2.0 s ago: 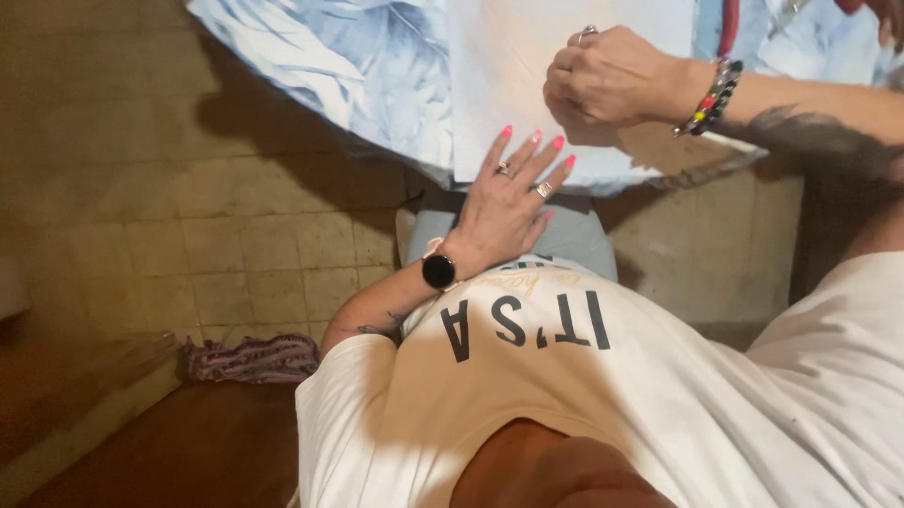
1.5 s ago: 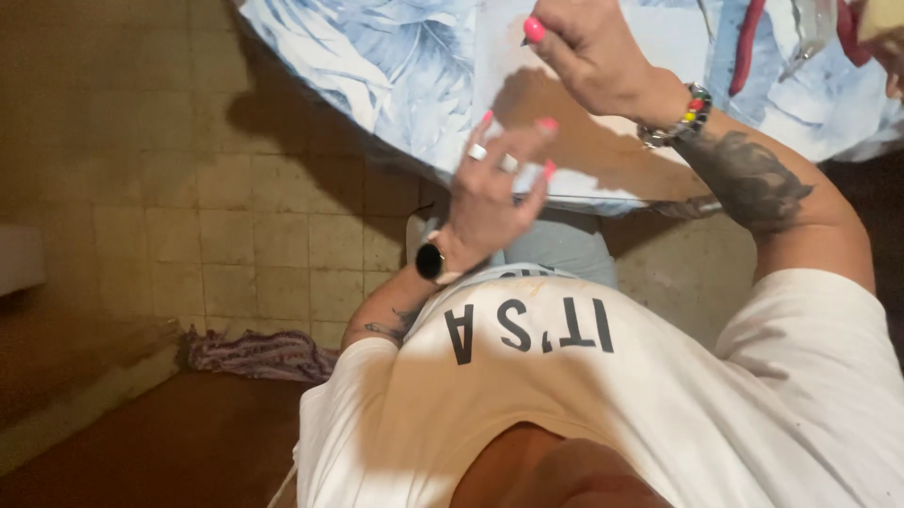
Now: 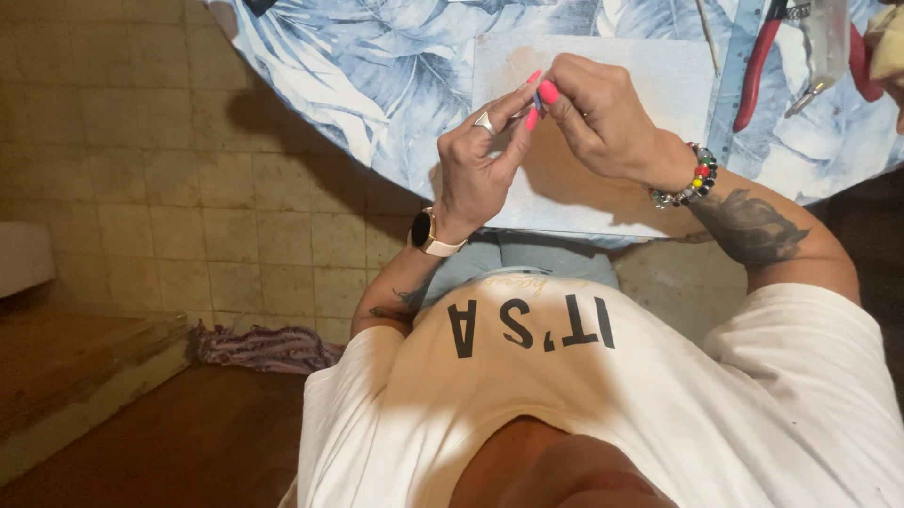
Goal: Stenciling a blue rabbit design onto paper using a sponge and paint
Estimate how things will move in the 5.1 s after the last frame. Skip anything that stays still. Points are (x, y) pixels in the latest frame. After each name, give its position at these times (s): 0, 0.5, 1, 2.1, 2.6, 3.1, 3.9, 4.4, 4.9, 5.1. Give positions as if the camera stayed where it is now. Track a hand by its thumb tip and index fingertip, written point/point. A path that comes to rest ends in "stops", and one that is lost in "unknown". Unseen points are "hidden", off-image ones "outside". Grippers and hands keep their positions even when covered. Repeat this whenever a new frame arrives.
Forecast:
small blue piece: (538, 102) (535, 92) (535, 101) (555, 166) (553, 162) (557, 163) hidden hidden hidden hidden
left hand: (528, 119)/(533, 84) (526, 111)/(531, 77) (528, 124)/(531, 88) (548, 182)/(551, 152) (550, 179)/(550, 153) (557, 185)/(553, 155) (525, 224)/(528, 203) (533, 232)/(527, 202) (531, 235)/(527, 201) (531, 220)/(531, 187)
right hand: (544, 90)/(544, 109) (543, 80)/(538, 102) (543, 92)/(546, 108) (567, 160)/(566, 183) (559, 161)/(560, 178) (561, 164)/(563, 180) (509, 141)/(534, 151) (541, 185)/(558, 186) (559, 160)/(563, 158) (628, 119)/(637, 119)

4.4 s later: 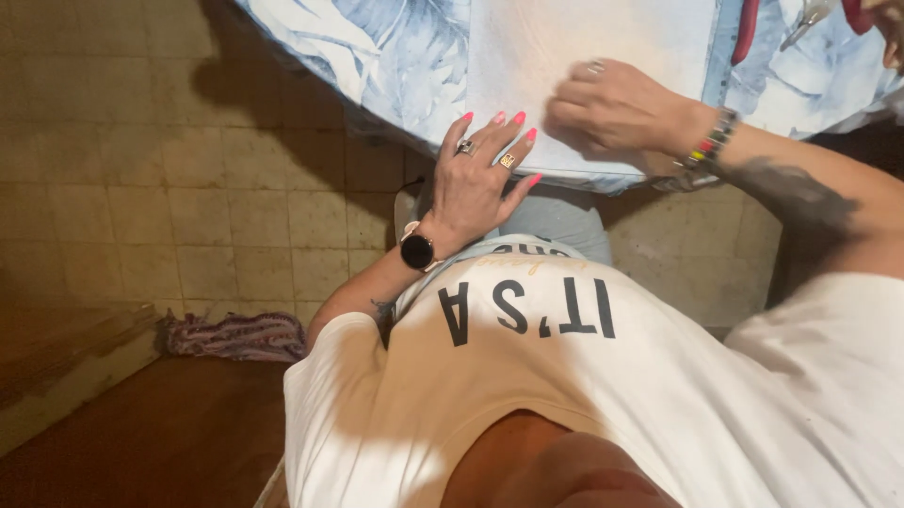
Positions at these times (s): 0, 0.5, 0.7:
left hand: (538, 173)/(532, 141) (536, 177)/(532, 139) (538, 157)/(539, 118)
right hand: (547, 120)/(564, 122) (562, 99)/(567, 97) (633, 52)/(642, 52)

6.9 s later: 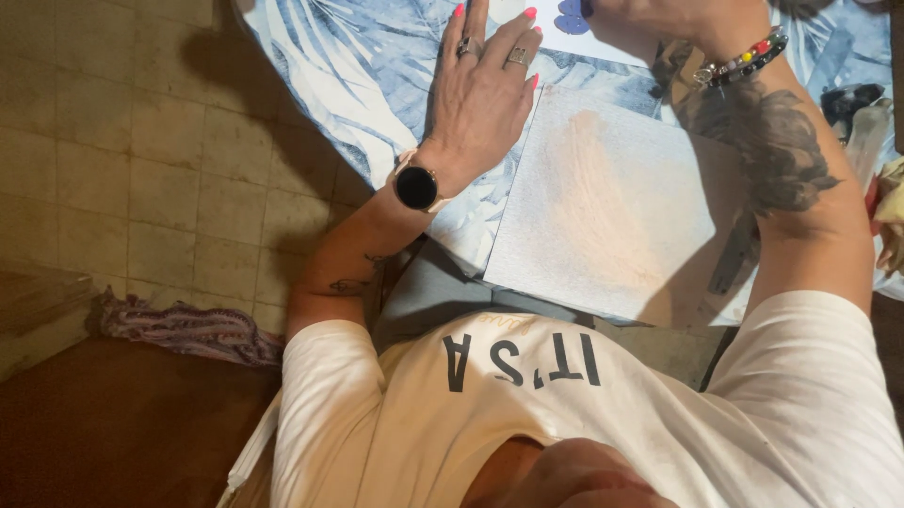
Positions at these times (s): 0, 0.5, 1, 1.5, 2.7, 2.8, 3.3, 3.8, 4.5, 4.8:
small blue piece: hidden hidden (610, 70) (644, 295) hidden hidden hidden hidden hidden hidden
left hand: (534, 76)/(538, 28) (533, 79)/(537, 30) (592, 103)/(587, 77) (654, 298)/(632, 286) (590, 314)/(596, 271) (583, 316)/(597, 274) (575, 311)/(592, 270) (575, 318)/(594, 273) stops

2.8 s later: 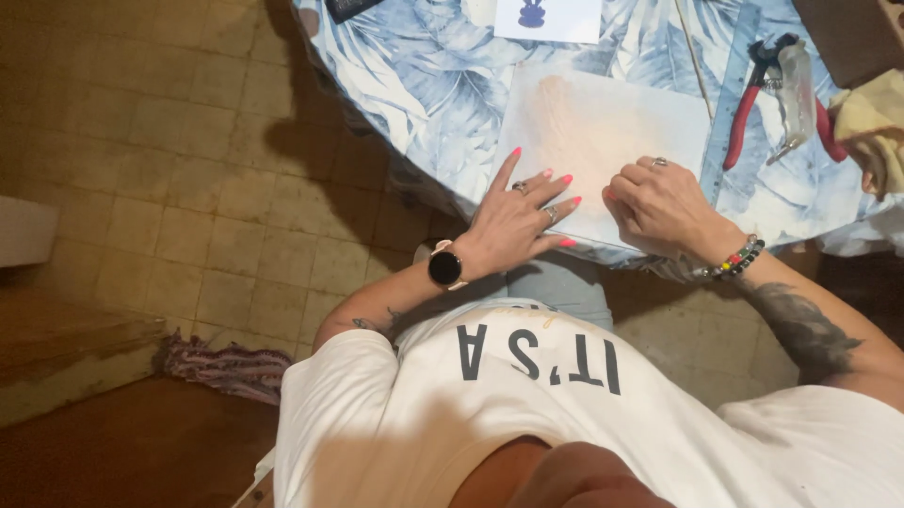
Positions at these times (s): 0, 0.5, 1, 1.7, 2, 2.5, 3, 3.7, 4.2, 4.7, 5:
left hand: (569, 240)/(576, 202) (562, 242)/(572, 201) (563, 247)/(573, 202) (559, 249)/(570, 202) (558, 248)/(569, 200) (559, 252)/(572, 201) (564, 255)/(573, 201) (591, 149)/(594, 120) (588, 144)/(592, 129) (584, 154)/(595, 123) (581, 156)/(592, 127)
right hand: (604, 191)/(625, 200) (551, 135)/(563, 144) (560, 151)/(569, 159) (572, 169)/(575, 176) (557, 157)/(563, 164) (546, 134)/(556, 147) (660, 203)/(668, 199) (604, 124)/(595, 158) (608, 120)/(595, 154) (599, 133)/(595, 163) (594, 139)/(593, 167)

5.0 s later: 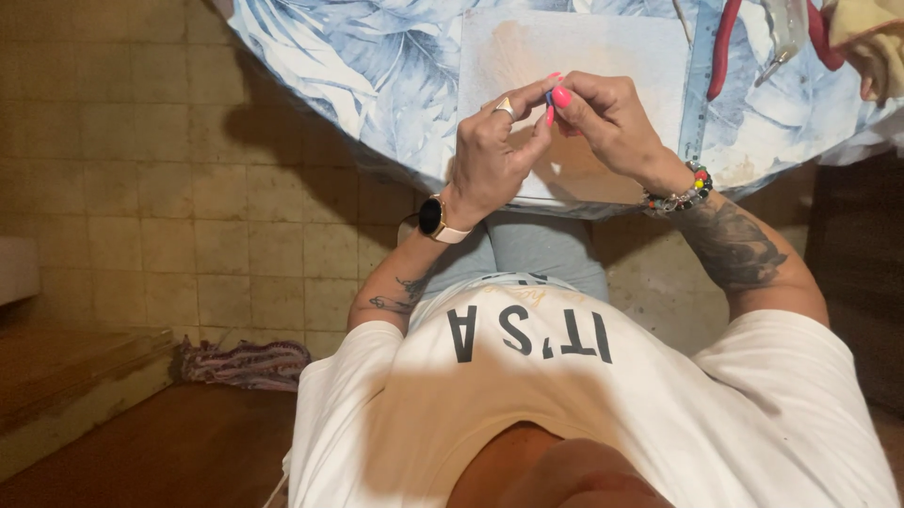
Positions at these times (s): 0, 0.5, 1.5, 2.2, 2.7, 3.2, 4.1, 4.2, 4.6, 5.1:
small blue piece: (549, 97) hidden hidden hidden (566, 117) (562, 127) hidden hidden hidden hidden
left hand: (546, 116)/(552, 81) (542, 187)/(544, 143) (542, 188)/(543, 144) (554, 150)/(552, 107) (555, 138)/(562, 111) (553, 138)/(561, 119) (543, 196)/(539, 154) (542, 196)/(539, 153) (544, 200)/(537, 152) (544, 205)/(535, 155)
right hand: (556, 94)/(561, 125) (590, 132)/(611, 147) (501, 53)/(523, 68) (614, 110)/(627, 127) (571, 117)/(567, 142) (570, 118)/(572, 146) (515, 59)/(523, 68) unknown

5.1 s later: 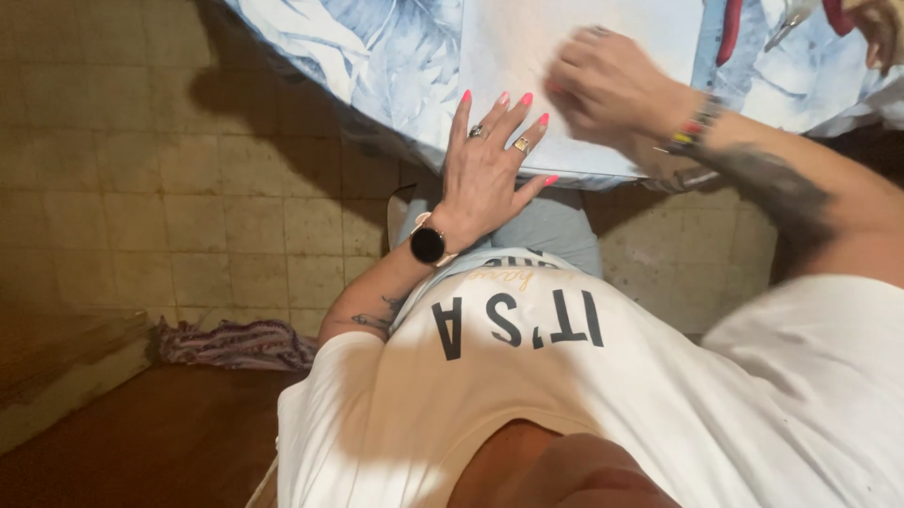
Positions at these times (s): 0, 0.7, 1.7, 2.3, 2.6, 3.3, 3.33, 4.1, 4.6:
small blue piece: hidden (575, 108) hidden hidden hidden (568, 88) (568, 87) (554, 99) (560, 105)
left hand: (551, 178)/(543, 125) (577, 118)/(580, 97) (557, 183)/(550, 128) (558, 192)/(551, 125) (555, 192)/(550, 125) (558, 146)/(548, 98) (554, 139)/(546, 93) (550, 111)/(552, 82) (553, 118)/(559, 102)
right hand: (552, 83)/(568, 88) (583, 102)/(573, 123) (537, 70)/(560, 77) (599, 120)/(617, 126) unknown

